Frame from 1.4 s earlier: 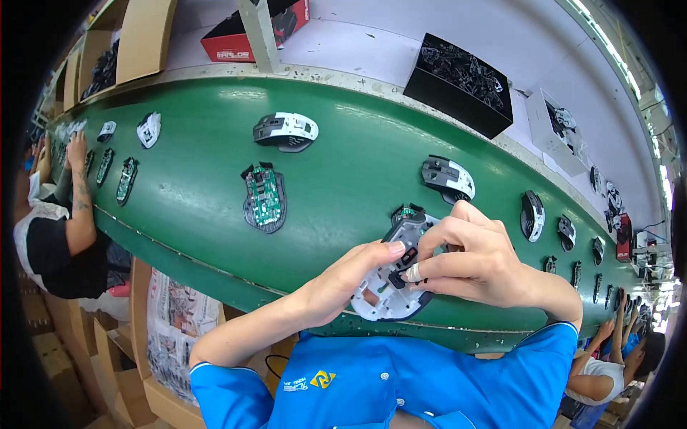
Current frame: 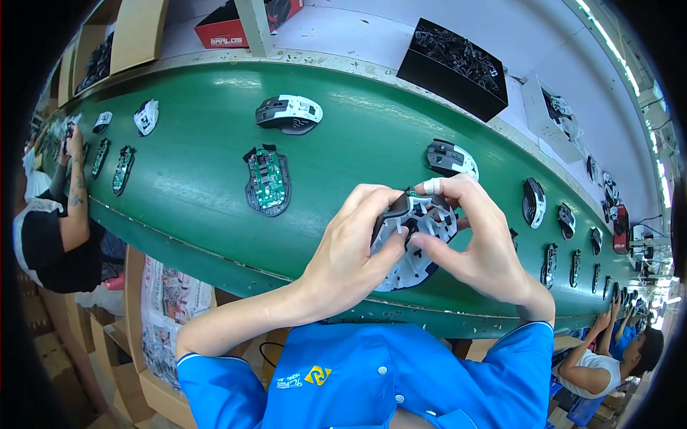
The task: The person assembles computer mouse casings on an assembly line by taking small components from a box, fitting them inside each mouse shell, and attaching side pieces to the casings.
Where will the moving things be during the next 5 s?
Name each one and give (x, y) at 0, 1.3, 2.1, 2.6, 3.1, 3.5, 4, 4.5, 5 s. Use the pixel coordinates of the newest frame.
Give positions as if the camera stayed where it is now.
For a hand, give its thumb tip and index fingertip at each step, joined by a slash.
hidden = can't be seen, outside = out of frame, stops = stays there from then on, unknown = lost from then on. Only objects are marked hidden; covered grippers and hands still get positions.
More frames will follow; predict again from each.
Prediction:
white and black mouse shell: (413, 240) (419, 217) (404, 212) (408, 111) (463, 174) stops
white and black mouse shell: (146, 117) (146, 117) (146, 117) (146, 117) (146, 117) (268, 101) (241, 76) (227, 73) (193, 88)
small black plastic component: (411, 228) (396, 219) (378, 212) hidden hidden hidden hidden hidden hidden
left hand: (402, 235)/(403, 205) (380, 239)/(383, 175) (361, 230)/(364, 177) (253, 201)/(215, 134) (257, 154)/(257, 109) (267, 120)/(286, 88) (247, 106)/(265, 74) (254, 120)/(261, 74) (243, 141)/(251, 79)
right hand: (422, 241)/(429, 184) (397, 235)/(429, 177) (378, 229)/(407, 178) (417, 117)/(418, 97) (513, 179)/(539, 137) (488, 386)/(511, 382) (463, 365)/(483, 371) (481, 372)/(482, 375) (486, 352)/(491, 360)

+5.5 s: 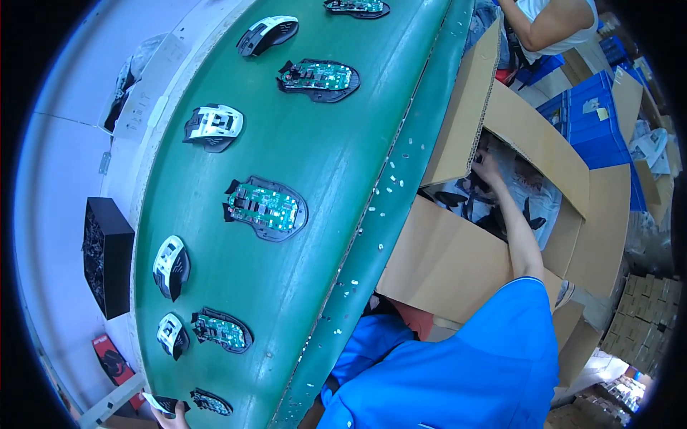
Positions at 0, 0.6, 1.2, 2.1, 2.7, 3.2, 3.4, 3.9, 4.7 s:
white and black mouse shell: (164, 405) (167, 428) outside (213, 426) outside outside outside outside outside
curved black side piece: hidden (493, 187) (219, 424) outside outside outside outside stops
curved black side piece: hidden (510, 135) (222, 402) (219, 378) stops
curved black side piece: hidden (497, 177) (225, 415) stops
left hand: (177, 404)/(159, 396) outside/(154, 423) outside (224, 428)/outside outside/(203, 421) outside/(194, 417) unknown
right hand: (465, 162)/(476, 156) (453, 219)/(464, 168) (229, 426)/(216, 422) (255, 428)/outside outside outside outside outside outside

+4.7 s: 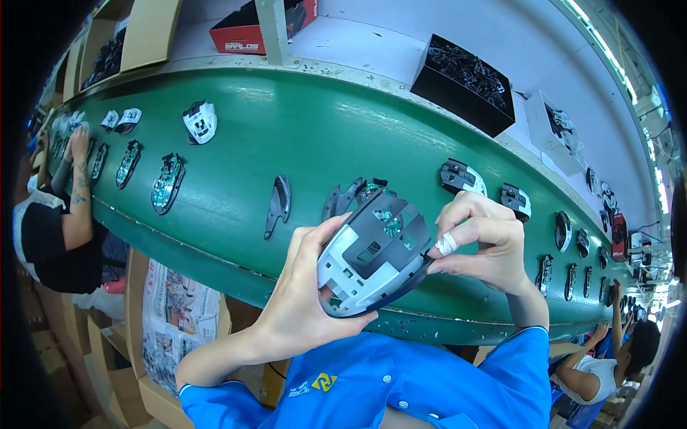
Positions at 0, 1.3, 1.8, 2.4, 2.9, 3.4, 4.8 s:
white and black mouse shell: (372, 255) (397, 263) (393, 258) (305, 211) (307, 204) (311, 189) (417, 277)
curved black side piece: (401, 286) (430, 290) (423, 287) (309, 227) (299, 194) (299, 174) (414, 241)
small black plastic component: hidden hidden hidden hidden hidden (490, 107) (428, 269)
left hand: (369, 317)/(343, 215) (390, 318)/(376, 234) (397, 304)/(382, 226) (281, 215)/(316, 206) (278, 173)/(323, 187) (280, 155)/(331, 170) (423, 255)/(423, 261)
right hand: (429, 271)/(434, 249) (458, 292)/(391, 202) (433, 306)/(396, 204) (530, 106)/(529, 90) (476, 97)/(473, 90) (494, 102)/(496, 104) (471, 283)/(450, 270)

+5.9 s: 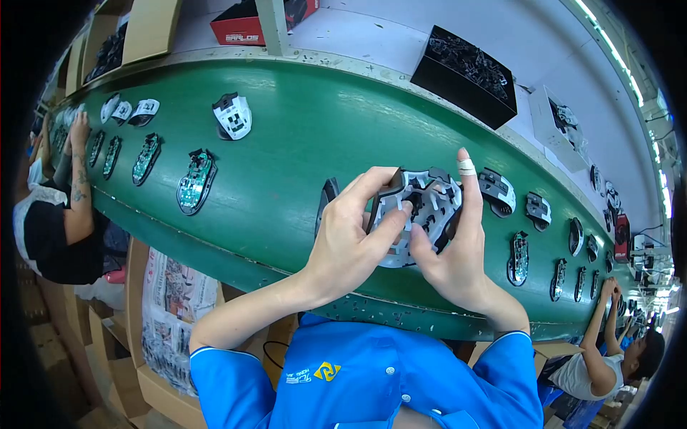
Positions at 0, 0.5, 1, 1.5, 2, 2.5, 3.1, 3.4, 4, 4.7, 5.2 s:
white and black mouse shell: (415, 217) (430, 210) (425, 216) (419, 150) (393, 132) stops
white and black mouse shell: (232, 116) (232, 116) (232, 116) (232, 116) (248, 118) (261, 94) (348, 183) (390, 213) (392, 221) (394, 235) (396, 237)
curved black side piece: (379, 206) (397, 211) (391, 214) hidden hidden hidden hidden hidden hidden hidden hidden
curved black side piece: (384, 201) (384, 201) (384, 201) (384, 201) (384, 201) (400, 188) (439, 211) (422, 244) (412, 256) (422, 267) (415, 274)
small black plastic component: (412, 208) (426, 206) (414, 215) (419, 145) hidden hidden hidden hidden hidden hidden hidden
left hand: (405, 210)/(406, 180) (407, 237)/(400, 181) (396, 234)/(398, 179) (315, 195)/(304, 119) (267, 116)/(224, 125) (265, 95)/(266, 95) (350, 202)/(344, 168) (391, 280)/(375, 174) (390, 287)/(369, 175) (388, 300)/(373, 192) (390, 301)/(375, 191)
right hand: (412, 230)/(463, 152) (423, 221)/(452, 167) (412, 231)/(440, 181) (434, 152)/(426, 122) (400, 204)/(386, 168) (410, 231)/(391, 203) (452, 207)/(447, 186) (445, 235)/(438, 218) (430, 248)/(431, 227) (445, 252)/(456, 231) (439, 263)/(453, 239)

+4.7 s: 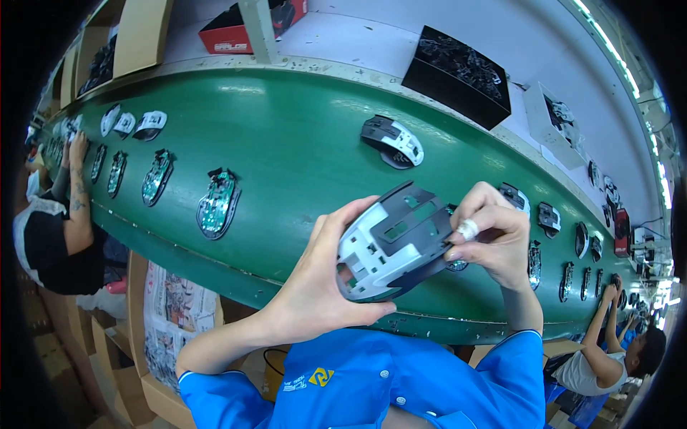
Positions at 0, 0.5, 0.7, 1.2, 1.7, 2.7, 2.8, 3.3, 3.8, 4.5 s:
white and black mouse shell: (392, 243) (393, 245) (393, 248) (405, 266) (410, 274) (409, 268) (409, 264) (410, 266) (300, 222) (273, 193)
curved black side piece: (421, 275) (415, 281) (416, 282) (427, 301) (435, 306) (432, 299) (430, 295) (440, 290) (288, 232) (259, 195)
left hand: (388, 309)/(370, 201) (390, 309)/(371, 200) (388, 310)/(375, 206) (389, 324)/(383, 226) (394, 320)/(395, 236) (391, 313)/(394, 235) (390, 310)/(395, 230) (408, 306)/(405, 227) (256, 219)/(319, 217) (226, 179)/(293, 188)
right hand: (444, 258)/(454, 237) (438, 269)/(452, 245) (440, 268)/(455, 246) (454, 304)/(420, 198) (451, 310)/(428, 214) (443, 310)/(406, 208) (442, 301)/(408, 209) (441, 307)/(417, 214) (505, 83)/(503, 74) (470, 67)/(475, 58)

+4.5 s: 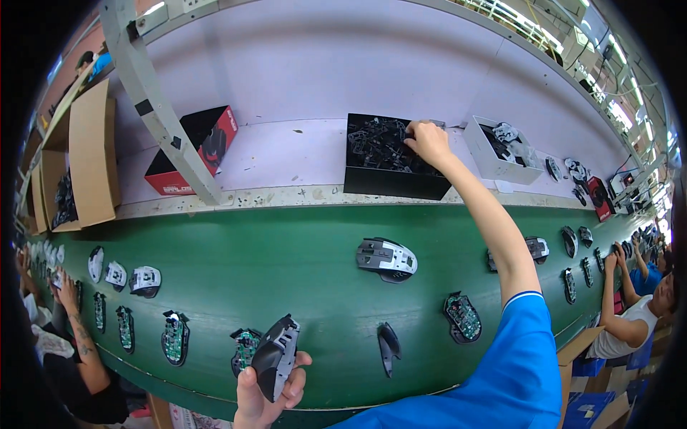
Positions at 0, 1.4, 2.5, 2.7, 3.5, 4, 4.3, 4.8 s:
white and black mouse shell: (276, 357) (377, 395) (380, 398) (380, 386) (376, 387) (362, 367) (378, 369) (383, 367)
curved black side piece: (266, 365) (356, 376) (360, 379) (350, 375) (344, 383) (329, 370) (347, 377) (352, 376)
small black plastic component: hidden (376, 399) (379, 400) (376, 385) (371, 379) (358, 362) (372, 365) (374, 368)
left hand: (236, 364)/(289, 344) (364, 390)/(374, 356) (376, 401)/(376, 357) (374, 392)/(370, 355) (365, 379)/(358, 363) (347, 366)/(337, 349) (368, 383)/(354, 354) (364, 387)/(345, 355)
right hand: (407, 141)/(409, 129) (416, 390)/(407, 384) (419, 392)/(392, 384) (399, 392)/(370, 353) (389, 388)/(361, 340) (370, 369)/(371, 315) (378, 371)/(377, 322) (377, 376)/(385, 332)

